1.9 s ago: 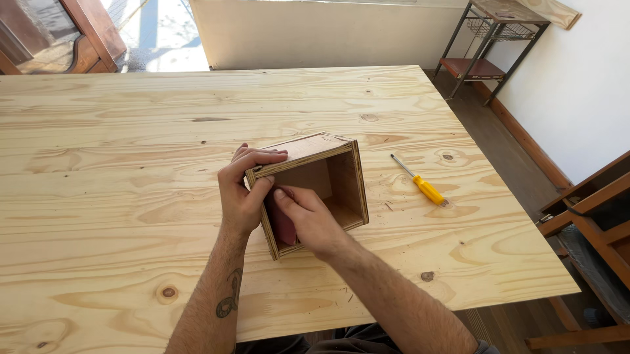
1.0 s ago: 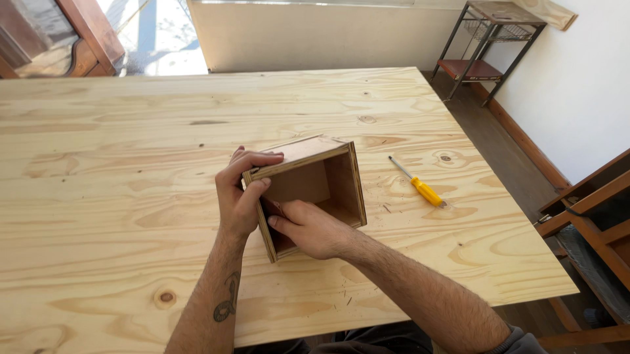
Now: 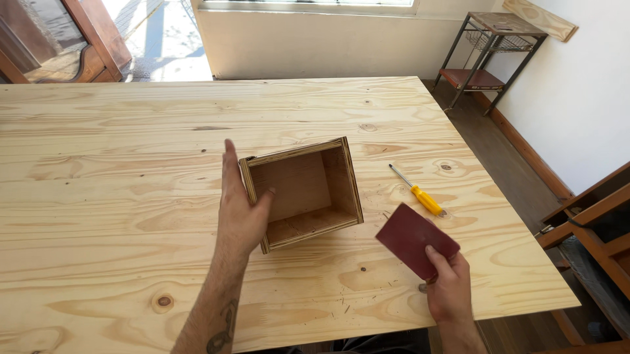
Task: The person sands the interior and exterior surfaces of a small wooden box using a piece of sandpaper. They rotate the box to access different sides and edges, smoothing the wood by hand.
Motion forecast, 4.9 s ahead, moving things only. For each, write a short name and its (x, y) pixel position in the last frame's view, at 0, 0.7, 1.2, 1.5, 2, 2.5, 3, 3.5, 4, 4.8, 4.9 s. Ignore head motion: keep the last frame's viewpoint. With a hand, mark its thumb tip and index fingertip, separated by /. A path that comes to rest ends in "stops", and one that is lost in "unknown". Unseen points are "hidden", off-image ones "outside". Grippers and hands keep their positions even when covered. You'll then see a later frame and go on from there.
small open wooden box: (300, 194) (297, 180) (313, 197) stops
maroon sandpaper: (416, 242) (416, 242) (372, 246) (309, 253) (306, 238) (306, 235) (307, 247) (314, 241) (315, 228) (327, 242) (320, 246)
left hand: (268, 190)/(225, 143) (257, 168)/(272, 117) (306, 193)/(342, 158) (308, 196)/(344, 159) (305, 192)/(339, 163) (304, 193)/(340, 163) (304, 198)/(341, 160) (305, 198)/(341, 159) (305, 197)/(338, 166) (305, 198)/(341, 159) (304, 197)/(341, 158)
right hand: (428, 248)/(427, 234) (424, 249)/(418, 242) (386, 283)/(376, 255) (315, 268)/(292, 247) (311, 245)/(313, 248) (316, 248)/(317, 247) (320, 268)/(301, 244) (323, 267)/(303, 239) (321, 242)/(322, 252) (328, 271)/(307, 240) (330, 279)/(297, 249)

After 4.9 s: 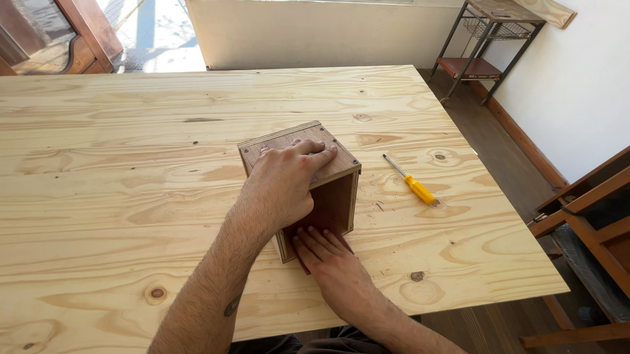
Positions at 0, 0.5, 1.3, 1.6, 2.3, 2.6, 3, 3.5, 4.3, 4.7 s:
small open wooden box: (303, 190) (303, 190) (255, 185) (250, 199) (271, 202) (266, 218) (278, 211) (305, 184) stops
maroon sandpaper: (315, 239) (314, 239) (394, 231) (395, 233) (397, 241) (395, 247) (394, 248) (328, 201) (299, 211) (311, 219)
left hand: (297, 190)/(334, 150) (296, 190)/(333, 150) (293, 152)/(298, 158) (322, 192)/(323, 187) (320, 266)/(317, 242) (241, 301)/(179, 213) (250, 272)/(198, 178) (270, 204)/(242, 148) (281, 215)/(241, 147) (281, 217)/(241, 147)
right hand: (325, 272)/(291, 242) (328, 269)/(294, 238) (409, 245)/(411, 223) (410, 246)/(412, 223) (409, 243)/(415, 217) (408, 247)/(409, 223) (410, 248)/(408, 225) (337, 232)/(315, 210) (295, 227)/(296, 230) (313, 241)/(292, 229)

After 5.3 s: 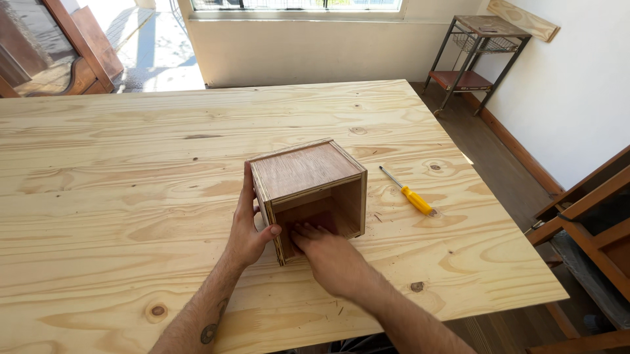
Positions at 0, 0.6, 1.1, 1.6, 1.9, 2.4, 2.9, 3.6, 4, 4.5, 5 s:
maroon sandpaper: (311, 228) (309, 219) (327, 225) (300, 214) (307, 221) (311, 228) (338, 227) (306, 226) (333, 220) (321, 221) (371, 208)
left hand: (279, 226)/(245, 165) (286, 229)/(245, 161) (279, 227)/(245, 165) (288, 229)/(246, 161) (286, 228)/(245, 160) (287, 223)/(246, 158) (259, 199)/(247, 186) (262, 186)/(265, 156) (262, 189)/(269, 164) stops
right hand: (313, 254)/(289, 233) (309, 239)/(302, 241) (332, 248)/(308, 228) (291, 231)/(293, 240) (302, 237)/(292, 235) (310, 254)/(292, 241) (327, 253)/(318, 224) (310, 263)/(282, 228) (321, 251)/(311, 212) (314, 255)/(300, 226) (365, 234)/(360, 200)

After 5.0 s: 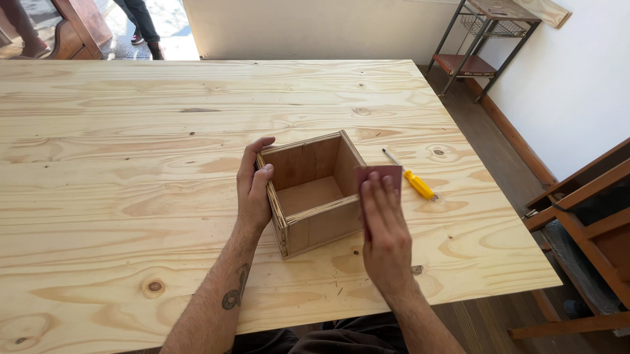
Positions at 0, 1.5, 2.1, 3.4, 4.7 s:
small open wooden box: (313, 193) (319, 191) (325, 186) (329, 192) (324, 201)
maroon sandpaper: (379, 193) (329, 218) (385, 194) (364, 231) (343, 226)
left hand: (267, 170)/(274, 142) (270, 171)/(277, 149) (328, 222)/(304, 180) (277, 165)/(292, 149) (328, 272)/(259, 184)
right hand: (370, 219)/(370, 184) (317, 250)/(305, 225) (382, 229)/(383, 197) (366, 260)/(342, 238) (332, 263)/(320, 233)

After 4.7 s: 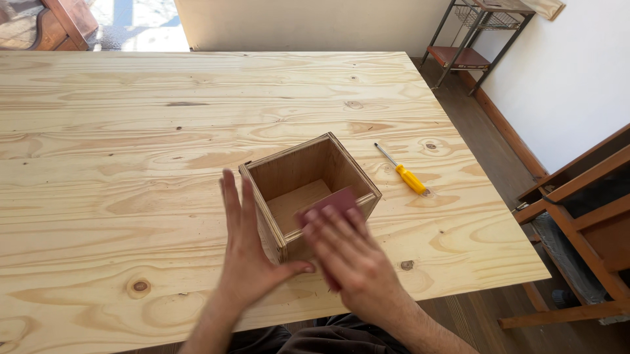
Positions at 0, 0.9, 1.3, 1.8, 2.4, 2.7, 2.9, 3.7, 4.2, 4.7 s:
small open wooden box: (309, 197) (306, 178) (311, 181) (316, 186) stops
maroon sandpaper: (330, 221) (352, 199) (339, 227) (361, 205) (375, 204) (388, 194) (359, 207) (368, 211) (372, 209) (381, 212)
left hand: (315, 268)/(242, 180) (311, 242)/(248, 164) (314, 242)/(266, 175) (316, 249)/(277, 188) (319, 248)/(279, 183) (318, 248)/(279, 183) (317, 248)/(278, 183) (318, 250)/(281, 183) (317, 249)/(281, 181) (317, 250)/(285, 186)
right hand: (320, 259)/(306, 229) (346, 228)/(337, 197) (343, 260)/(326, 237) (367, 239)/(354, 209) (378, 233)/(368, 203) (387, 227)/(384, 196) (365, 236)/(352, 208) (355, 237)/(364, 194) (359, 236)/(371, 197) (390, 222)/(379, 197)

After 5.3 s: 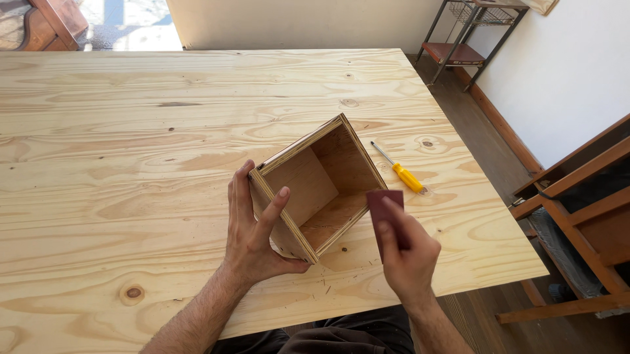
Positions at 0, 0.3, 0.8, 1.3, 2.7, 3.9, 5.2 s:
maroon sandpaper: (387, 220) (386, 223) (361, 247) (341, 267) (365, 244) (380, 241) (405, 212)
right hand: (385, 222)/(386, 202) (387, 221)/(389, 199) (362, 248)/(365, 223) (341, 274)/(342, 250) (365, 243)/(364, 217) (379, 245)/(368, 248) (411, 209)/(391, 224)

